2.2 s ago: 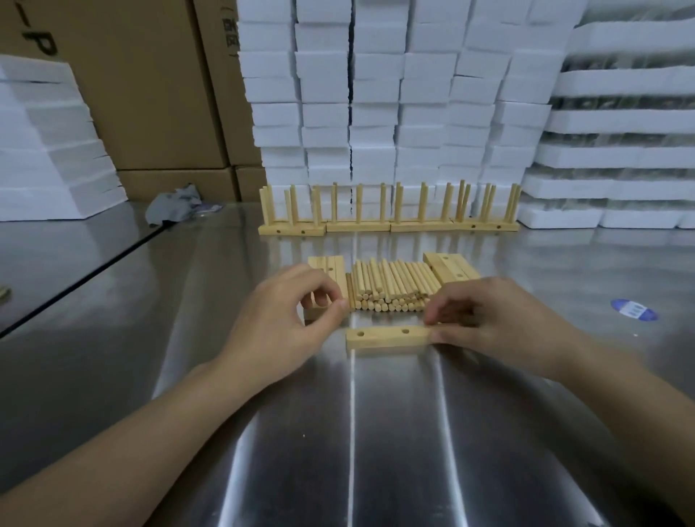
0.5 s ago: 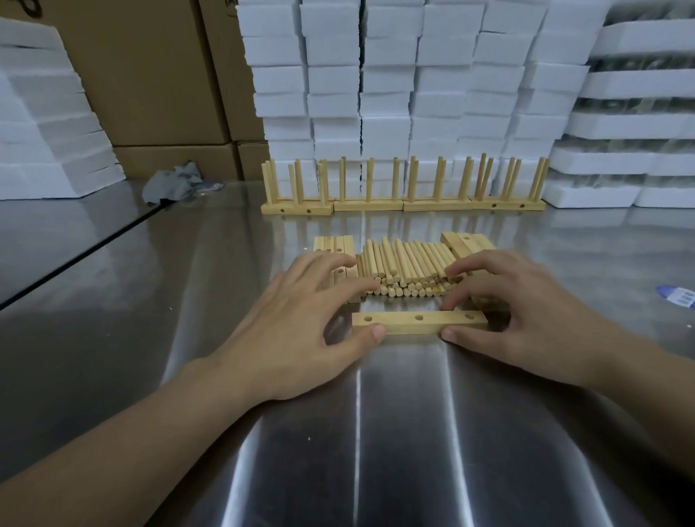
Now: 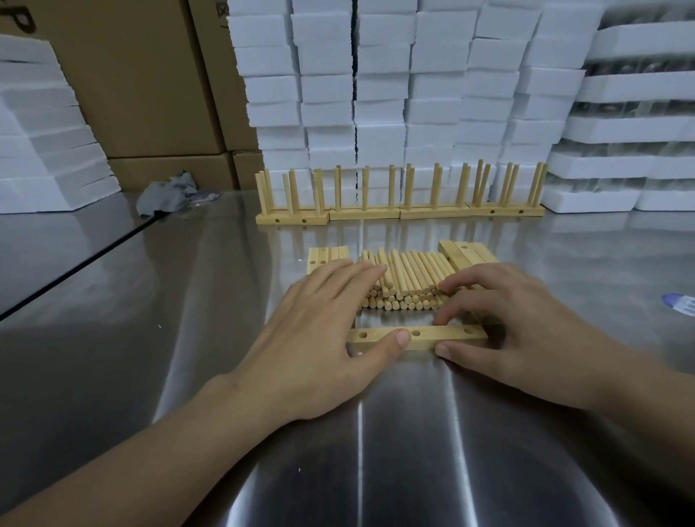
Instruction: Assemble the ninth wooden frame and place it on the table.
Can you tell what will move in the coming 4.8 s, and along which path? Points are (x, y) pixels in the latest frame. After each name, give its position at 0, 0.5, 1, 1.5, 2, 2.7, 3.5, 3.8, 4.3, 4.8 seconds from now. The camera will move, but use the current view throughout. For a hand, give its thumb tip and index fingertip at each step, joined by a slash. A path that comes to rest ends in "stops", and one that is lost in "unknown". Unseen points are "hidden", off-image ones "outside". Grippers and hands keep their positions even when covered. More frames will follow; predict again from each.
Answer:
wooden dowel: hidden hidden hidden hidden (396, 259) (394, 270) (359, 296) (364, 300) stops
left hand: (405, 330)/(389, 259) (403, 331)/(387, 265) (401, 339)/(392, 307) (402, 342)/(390, 296) (353, 276)/(356, 238) (346, 283)/(338, 258) (356, 302)/(372, 281) (362, 309)/(374, 290) (370, 315)/(376, 294) (382, 313)/(367, 321)
right hand: (441, 347)/(430, 329) (439, 348)/(428, 328) (441, 345)/(430, 325) (441, 340)/(427, 324) (435, 308)/(423, 280) (439, 283)/(441, 271) (411, 346)/(393, 319) (412, 346)/(394, 324) (412, 348)/(396, 331) (413, 348)/(399, 336)

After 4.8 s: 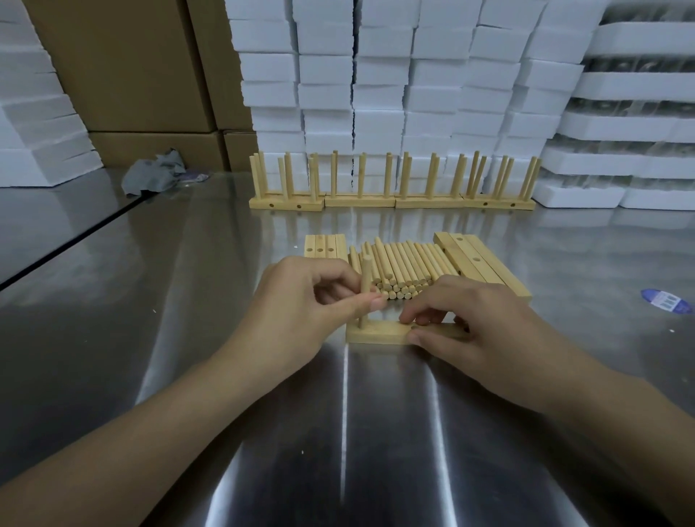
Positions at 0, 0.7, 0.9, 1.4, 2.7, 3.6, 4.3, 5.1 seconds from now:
wooden base bar with three holes: (412, 334) (398, 327) (395, 324) (399, 337) (395, 332) (396, 332) (398, 335) (400, 339)
wooden dowel: (365, 291) (356, 288) (357, 289) (358, 292) (345, 294) (347, 291) (349, 291) (351, 295)
wooden dowel: hidden hidden hidden hidden (402, 262) (409, 291) (407, 293) (406, 299)
left hand: (383, 303)/(369, 310) (380, 294)/(358, 316) (375, 293)/(373, 301) (382, 335)/(377, 308) (365, 271)/(367, 252) (375, 323)/(378, 313) (377, 326)/(380, 315) (376, 330)/(382, 318)
right hand: (412, 337)/(397, 325) (402, 327)/(389, 312) (399, 323)/(386, 308) (381, 280)/(371, 245) (425, 277)/(430, 261) (413, 276)/(413, 267) (395, 291)/(396, 265) (387, 303)/(398, 299)

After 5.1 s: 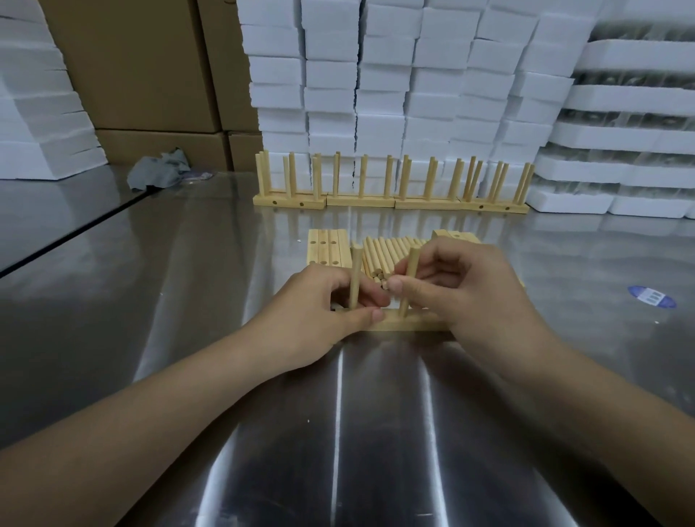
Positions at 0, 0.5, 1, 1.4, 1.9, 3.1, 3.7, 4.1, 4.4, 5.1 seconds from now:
wooden base bar with three holes: (402, 321) (405, 324) (408, 325) (408, 325) (407, 324) (394, 321) (374, 319) stops
wooden dowel: (355, 279) (357, 280) (360, 282) (360, 281) (359, 285) (344, 282) (319, 281) stops
wooden dowel: (408, 281) (412, 281) (414, 283) (415, 284) (414, 284) (400, 283) (376, 284) stops
wooden dowel: hidden hidden hidden hidden hidden hidden hidden hidden (437, 235) (398, 222)
left hand: (379, 314)/(384, 303) (380, 317)/(388, 306) (384, 322)/(388, 311) (382, 322)/(386, 309) (390, 331)/(390, 315) (377, 326)/(378, 312) (356, 326)/(363, 308) (358, 326)/(365, 310) (363, 322)/(364, 301) (349, 231)/(353, 222)
right hand: (389, 286)/(401, 281) (389, 285)/(408, 280) (421, 240)/(402, 255) (419, 244)/(396, 274) (421, 241)/(396, 257) (418, 256)/(420, 239) (436, 283)/(437, 253) (435, 281)/(437, 270) (480, 212)/(469, 205) (443, 238)/(448, 220)

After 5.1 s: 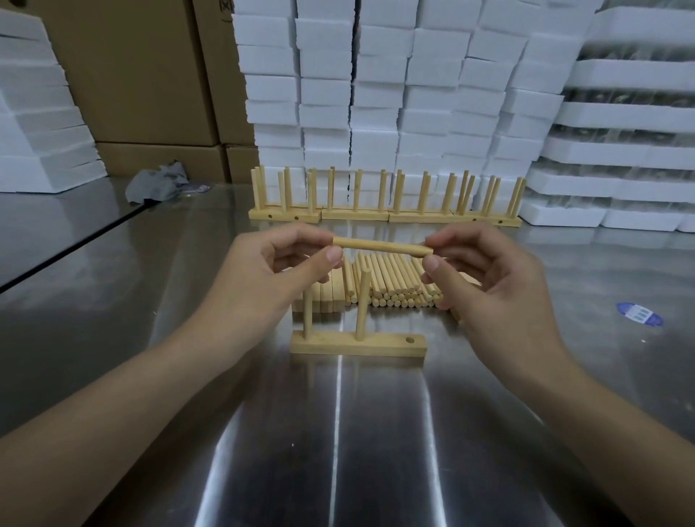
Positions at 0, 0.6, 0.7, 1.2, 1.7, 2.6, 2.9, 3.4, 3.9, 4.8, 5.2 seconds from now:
wooden base bar with three holes: (358, 343) (358, 343) (358, 343) (358, 343) (358, 343) (370, 351) (371, 351) (369, 351) (376, 350) (371, 351) (346, 354)
wooden dowel: (307, 303) (307, 303) (307, 303) (307, 303) (307, 303) hidden hidden hidden hidden hidden (292, 309)
wooden dowel: (363, 305) (363, 305) (363, 305) (363, 305) (363, 305) hidden hidden hidden hidden hidden (350, 312)
wooden dowel: (382, 247) (387, 252) (389, 253) (394, 260) (403, 247) (405, 305) (410, 307) (412, 309) (408, 310) (411, 303) (408, 312)
left hand: (334, 257)/(339, 246) (338, 263)/(338, 248) (337, 266)/(338, 250) (339, 278)/(344, 267) (348, 270)/(345, 220) (355, 321)/(395, 257) (352, 322)/(405, 261) (350, 313)/(408, 260) (353, 328)/(404, 253) (349, 305)/(405, 266) (319, 259)/(333, 196)
right hand: (427, 261)/(431, 245) (425, 266)/(430, 248) (423, 268)/(431, 248) (419, 273)/(428, 250) (423, 265)/(419, 260) (401, 332)/(406, 339) (401, 334)/(407, 334) (397, 307)/(389, 313) (392, 290)/(383, 287) (367, 304)/(380, 324) (365, 307)/(383, 299)

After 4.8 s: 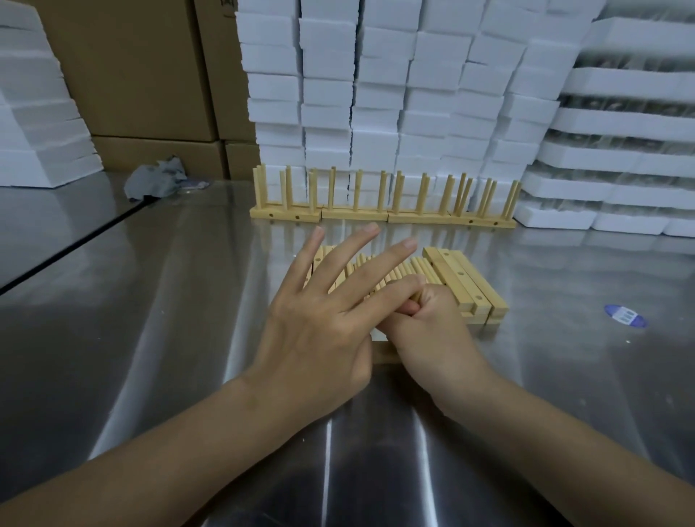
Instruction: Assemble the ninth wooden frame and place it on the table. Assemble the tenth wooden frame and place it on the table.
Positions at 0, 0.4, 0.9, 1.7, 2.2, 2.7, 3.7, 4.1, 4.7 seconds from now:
wooden base bar with three holes: (376, 352) (353, 355) (351, 352) (351, 354) (355, 353) (351, 353) (361, 180) (364, 218) (352, 218)
wooden dowel: hidden (302, 313) (299, 315) (300, 312) (303, 311) (302, 312) (334, 139) (338, 196) (329, 193)
wooden dowel: hidden (357, 316) (356, 314) (355, 314) (356, 314) (356, 316) (372, 144) (366, 195) (355, 194)
wooden dowel: (414, 308) (411, 316) (410, 315) (408, 314) (407, 311) (409, 314) (407, 148) (393, 196) (382, 195)
left hand: (356, 309)/(409, 272) (329, 266)/(343, 206) (336, 330)/(335, 317) (355, 349)/(355, 341) (358, 353)/(347, 348) (360, 325)/(368, 300) (239, 226)/(262, 248) (254, 230)/(273, 255) (258, 235)/(275, 258)
right hand: (371, 307)/(383, 326) (370, 311)/(387, 303) (392, 316)/(400, 327) (391, 315)/(403, 328) (392, 312)/(407, 329) (392, 319)/(403, 333) (400, 143)/(404, 163) (391, 192)/(400, 206) (377, 192)/(389, 203)

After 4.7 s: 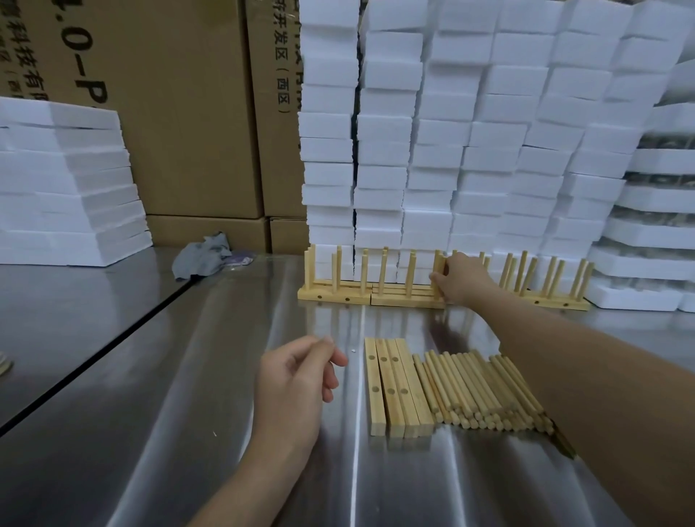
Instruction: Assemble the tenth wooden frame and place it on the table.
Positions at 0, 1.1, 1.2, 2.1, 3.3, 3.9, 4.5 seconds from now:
wooden base bar with three holes: (545, 388) (545, 388) (545, 388) (545, 388) (577, 442) outside (541, 519)
left hand: (328, 341)/(345, 367) (394, 381)/(391, 349) (413, 402)/(398, 353) (404, 430)/(396, 366) (421, 415)/(420, 372) (400, 406)/(420, 405) (411, 411)/(429, 419)
right hand: (433, 271)/(446, 282) (620, 348)/(601, 369) (621, 353)/(599, 374) (594, 379)/(578, 381) (632, 363)/(601, 395) (573, 453)/(633, 497) outside/(513, 507)

